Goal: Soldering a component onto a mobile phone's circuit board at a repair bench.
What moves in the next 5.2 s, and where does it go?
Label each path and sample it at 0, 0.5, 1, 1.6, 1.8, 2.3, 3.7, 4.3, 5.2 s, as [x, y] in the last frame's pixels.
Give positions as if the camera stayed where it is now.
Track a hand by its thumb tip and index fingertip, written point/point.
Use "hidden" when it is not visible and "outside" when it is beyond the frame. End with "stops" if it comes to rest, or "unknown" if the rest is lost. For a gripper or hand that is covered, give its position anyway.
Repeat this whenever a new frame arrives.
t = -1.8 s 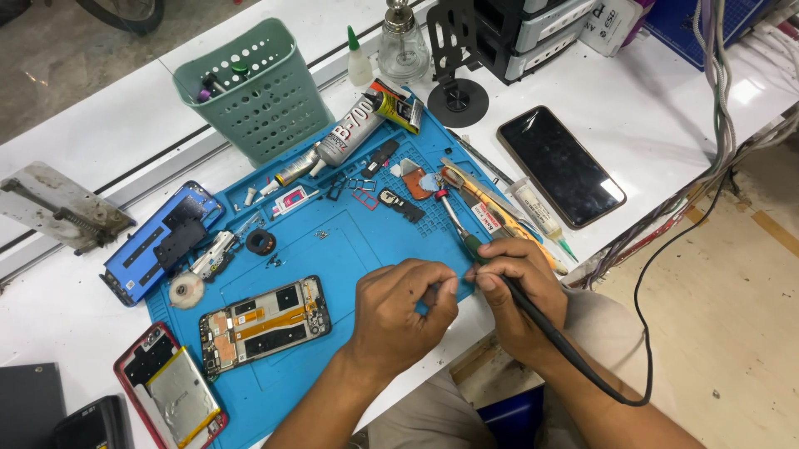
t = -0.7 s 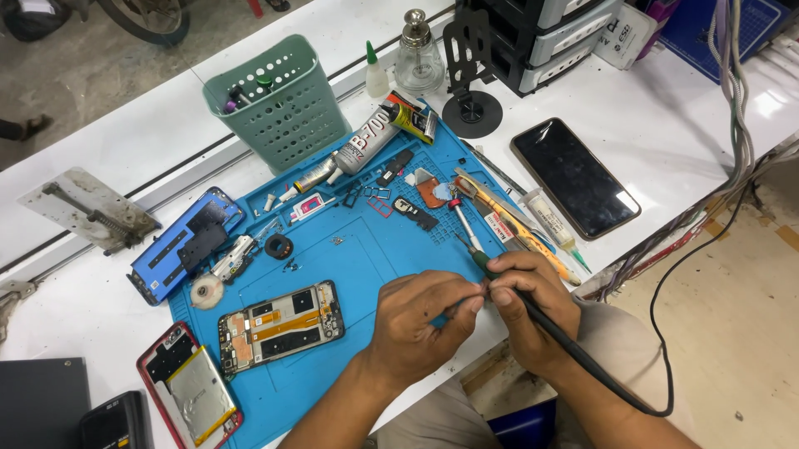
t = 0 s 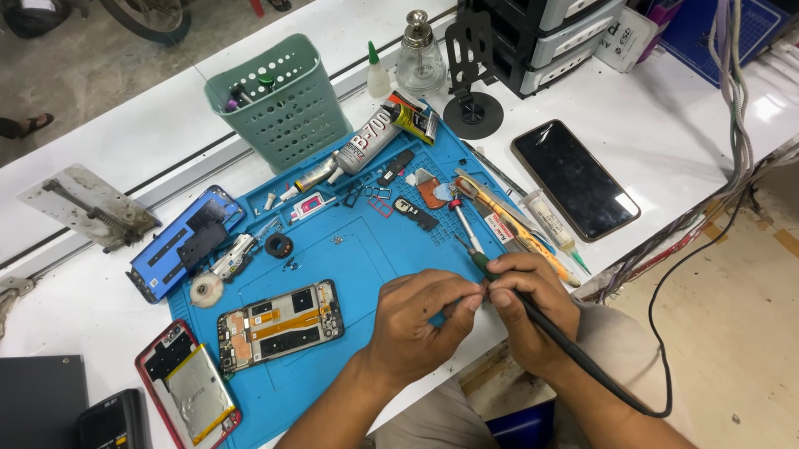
green and black soldering iron: [524, 299] [537, 287] [537, 262] [532, 266] stops
small circuit board: [484, 288] [437, 286] stops
left hand: [482, 298]/[477, 293] [427, 274]/[423, 271] [414, 273]/[425, 270] [417, 273]/[423, 275] [418, 272]/[423, 277] [416, 273]/[423, 274] [420, 275]/[427, 276] [417, 276]/[423, 274] [327, 218]/[325, 212]
right hand: [494, 295]/[490, 291] [508, 274]/[536, 259] [515, 264]/[539, 242] [507, 271]/[526, 254] [506, 272]/[527, 253] [505, 275]/[523, 258] stops

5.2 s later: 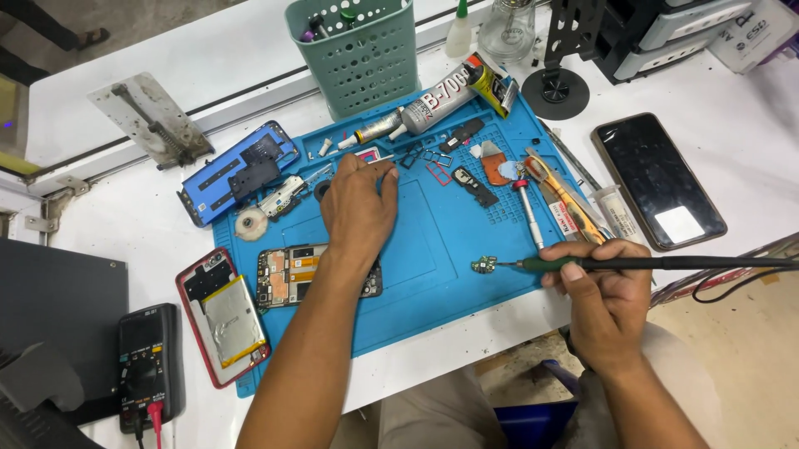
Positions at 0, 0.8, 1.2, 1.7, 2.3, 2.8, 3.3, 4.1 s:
green and black soldering iron: [604, 263] [626, 265] [630, 264] [623, 267] [616, 267] [614, 266] [612, 268] [613, 280]
left hand: [390, 172]/[388, 166] [470, 277]/[481, 251] [475, 277]/[477, 258] [475, 272]/[491, 252] [473, 273]/[485, 265] stops
right hand: [570, 272]/[599, 259] [590, 265]/[618, 255] [582, 274]/[614, 259] [589, 267]/[616, 258] [582, 265]/[613, 259] [584, 266]/[612, 258] [583, 265]/[612, 258] [579, 277]/[612, 273]

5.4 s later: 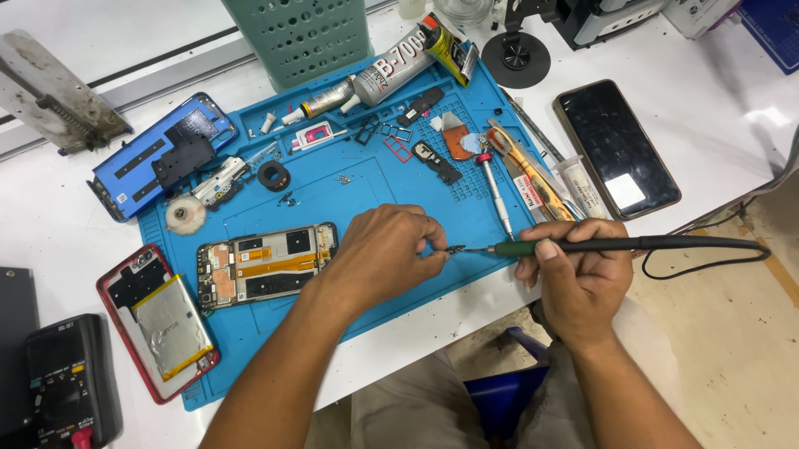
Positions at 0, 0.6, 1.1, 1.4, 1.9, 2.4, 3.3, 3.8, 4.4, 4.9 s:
right hand: [550, 240]/[583, 235] [547, 237]/[576, 229] [549, 234]/[577, 227] [551, 236]/[578, 229] [548, 233]/[576, 225] [550, 231]/[576, 224] [549, 233]/[576, 226] stops

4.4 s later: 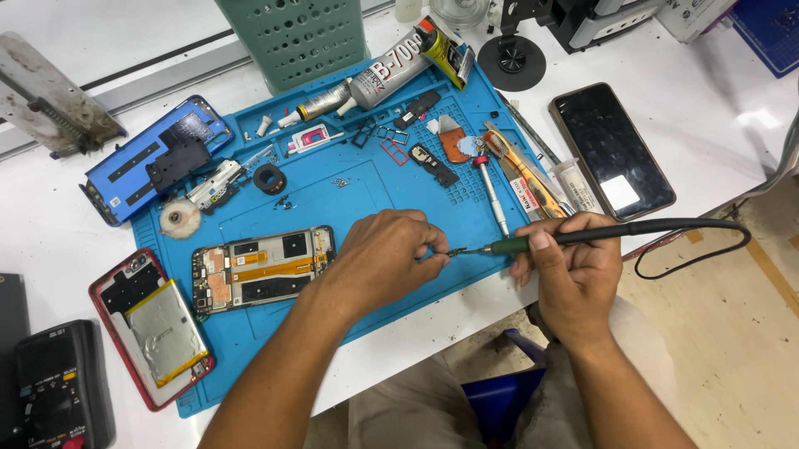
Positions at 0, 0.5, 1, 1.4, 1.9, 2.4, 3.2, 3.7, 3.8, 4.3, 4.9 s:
left hand: [430, 254]/[431, 268] [431, 258]/[432, 270] [442, 263]/[442, 261] [441, 264]/[440, 256] [439, 259]/[440, 259] [440, 263]/[437, 268] [440, 265]/[433, 273] [440, 265]/[433, 272] [440, 265]/[433, 272] [445, 260]/[434, 271] [434, 255]/[428, 272]

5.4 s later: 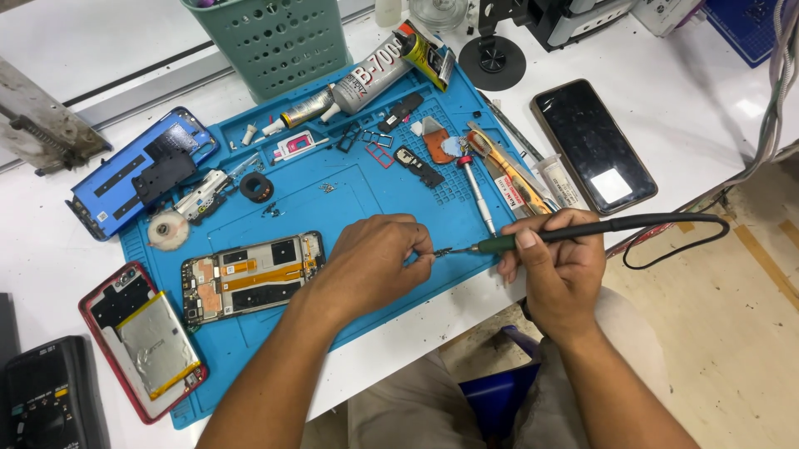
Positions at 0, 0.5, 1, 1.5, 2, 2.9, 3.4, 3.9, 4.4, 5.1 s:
green and black soldering iron: [551, 236] [551, 235] [550, 234] [551, 234] [560, 247] [559, 262] [559, 254] [560, 252] [559, 263] [557, 263]
right hand: [529, 231]/[554, 224] [528, 231]/[553, 223] [527, 231]/[551, 224] [528, 231]/[552, 224] [535, 242]/[562, 236] [522, 257]/[551, 259] [523, 251]/[552, 253] [525, 250]/[554, 249] [525, 258]/[555, 259] [523, 255]/[552, 260]

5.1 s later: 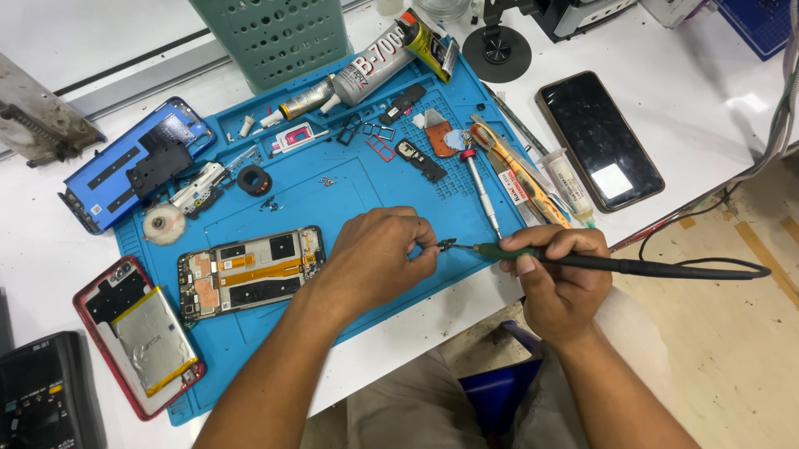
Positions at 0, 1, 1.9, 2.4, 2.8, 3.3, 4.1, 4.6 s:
green and black soldering iron: [561, 258] [560, 258] [561, 258] [561, 257] [560, 246] stops
left hand: [423, 245]/[420, 263] [424, 248]/[418, 265] [424, 246]/[415, 266] [424, 242]/[428, 252] [421, 246]/[433, 234] [423, 246]/[434, 238] [427, 247]/[430, 248] [434, 244]/[423, 252]
right hand: [526, 250]/[555, 256] [525, 251]/[555, 256] [527, 251]/[558, 255] [527, 249]/[557, 254] [527, 239]/[554, 239] stops

